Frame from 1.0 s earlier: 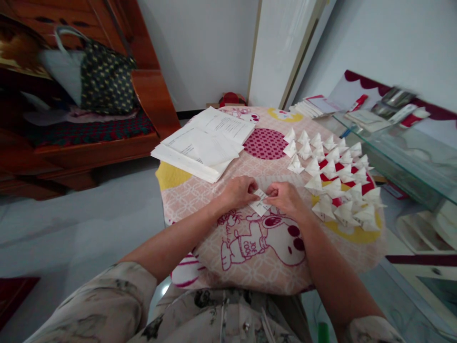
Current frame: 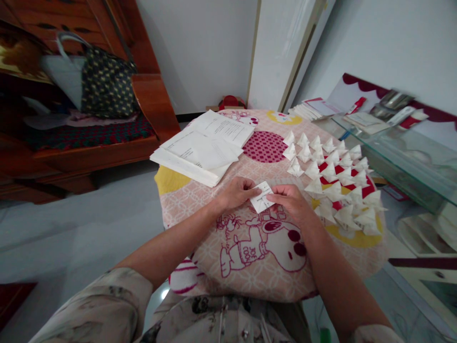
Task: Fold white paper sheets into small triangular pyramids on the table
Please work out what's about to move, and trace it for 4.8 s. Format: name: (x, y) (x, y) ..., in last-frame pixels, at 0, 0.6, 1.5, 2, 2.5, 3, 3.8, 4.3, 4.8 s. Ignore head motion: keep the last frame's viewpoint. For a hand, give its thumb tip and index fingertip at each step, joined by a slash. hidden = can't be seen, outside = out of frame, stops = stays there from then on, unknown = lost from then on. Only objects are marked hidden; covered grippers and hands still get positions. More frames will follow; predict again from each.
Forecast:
small folded white printed paper: (262, 196) (263, 199) (261, 191) (257, 187) (258, 188) (269, 202) (259, 203) stops
left hand: (262, 191)/(252, 199) (265, 191)/(251, 199) (262, 188)/(259, 189) (258, 186)/(257, 188) (259, 188)/(259, 188) (264, 205)/(262, 206) (252, 207)/(254, 207) (250, 198)/(248, 203) (249, 197)/(247, 201)
right hand: (266, 197)/(268, 202) (265, 195)/(269, 201) (266, 189)/(268, 192) (266, 187)/(266, 189) (265, 189)/(267, 187) (265, 193)/(262, 187) (267, 214)/(265, 214) (267, 205)/(262, 202) (267, 204)/(264, 198)

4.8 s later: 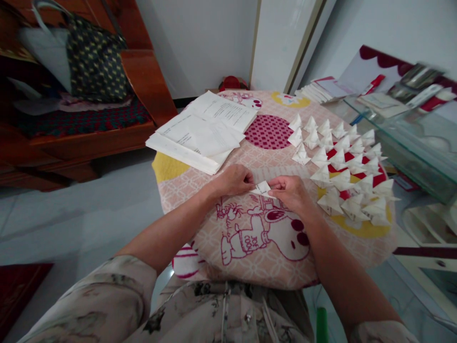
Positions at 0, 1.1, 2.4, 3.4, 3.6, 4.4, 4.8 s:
left hand: (251, 185)/(249, 189) (252, 186)/(249, 189) (260, 195)/(265, 200) (257, 194)/(265, 199) (259, 192)/(264, 196) (269, 196)/(271, 184) (273, 200)/(268, 197)
right hand: (269, 193)/(266, 187) (270, 192)/(268, 186) (276, 194)/(274, 190) (278, 198)/(280, 198) (274, 192)/(276, 194) (275, 197)/(282, 206) (273, 198)/(277, 206)

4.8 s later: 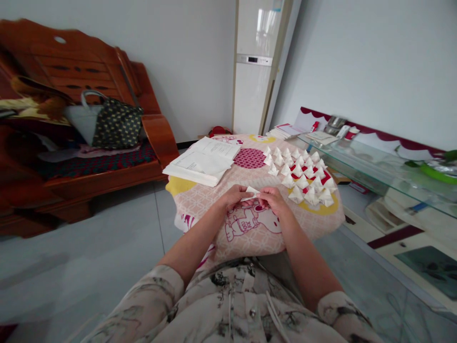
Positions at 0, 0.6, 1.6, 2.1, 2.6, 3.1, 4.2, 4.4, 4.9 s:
small folded white printed paper: (253, 191) (252, 191) (259, 189) (256, 189) (259, 188) (259, 192) (258, 190) (260, 188) (264, 186)
right hand: (257, 195)/(261, 202) (255, 196)/(257, 200) (260, 192)/(263, 197) (255, 195)/(257, 196) (260, 191)/(262, 195) (259, 194)/(263, 198) (258, 195)/(259, 198) (260, 192)/(263, 197) (264, 189)/(267, 195)

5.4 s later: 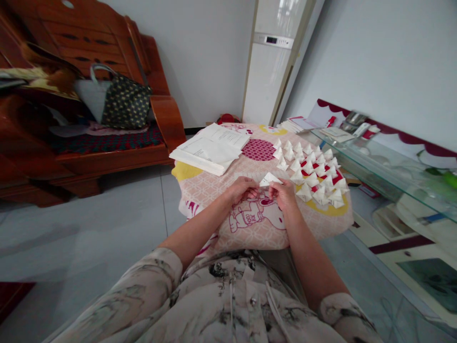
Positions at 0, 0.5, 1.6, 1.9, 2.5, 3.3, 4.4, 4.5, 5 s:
small folded white printed paper: (270, 180) (269, 179) (268, 181) (264, 180) (260, 183) (259, 180) (259, 186) stops
left hand: (260, 186)/(258, 188) (260, 184)/(257, 185) (267, 186)/(259, 190) (267, 187)/(257, 191) (263, 180)/(256, 187) (257, 173)/(255, 178) (257, 181)/(255, 176) (256, 182)/(255, 175) (255, 185)/(256, 174)
right hand: (270, 183)/(273, 187) (269, 183)/(272, 187) (266, 186)/(268, 190) (265, 183)/(265, 190) (264, 183)/(264, 191) (262, 184)/(260, 184) (262, 183)/(258, 184) (261, 186)/(258, 182) (261, 188)/(260, 180)

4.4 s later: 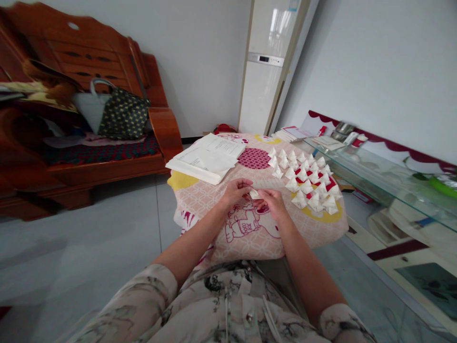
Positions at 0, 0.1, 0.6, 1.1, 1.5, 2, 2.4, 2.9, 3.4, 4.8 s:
left hand: (252, 189)/(251, 184) (251, 190)/(251, 183) (251, 194)/(252, 183) (251, 194)/(253, 185) (253, 194)/(252, 196) (251, 192)/(253, 193) (250, 192)/(252, 193) (250, 192)/(252, 194) (249, 192)/(250, 194) (257, 197)/(263, 193)

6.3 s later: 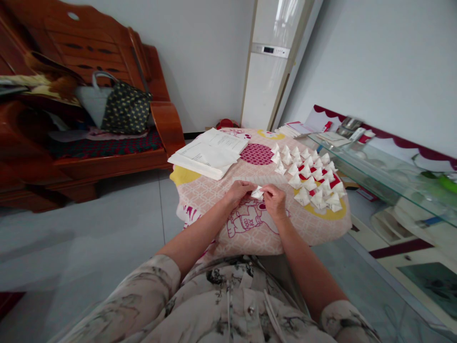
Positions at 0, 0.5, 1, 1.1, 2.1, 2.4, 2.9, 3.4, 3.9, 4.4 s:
left hand: (260, 186)/(257, 190) (257, 184)/(254, 188) (257, 186)/(255, 191) (258, 187)/(255, 191) (254, 183)/(252, 188) (255, 180)/(251, 189) (258, 186)/(253, 191) (262, 189)/(254, 193) (259, 190)/(255, 191) (255, 178)/(251, 191)
right hand: (266, 194)/(259, 194) (262, 188)/(259, 192) (260, 188)/(259, 194) (261, 188)/(259, 193) (254, 194)/(255, 199) (254, 194)/(256, 200) (255, 194)/(257, 202) (254, 194)/(257, 202) (252, 197)/(256, 204) (255, 194)/(258, 203)

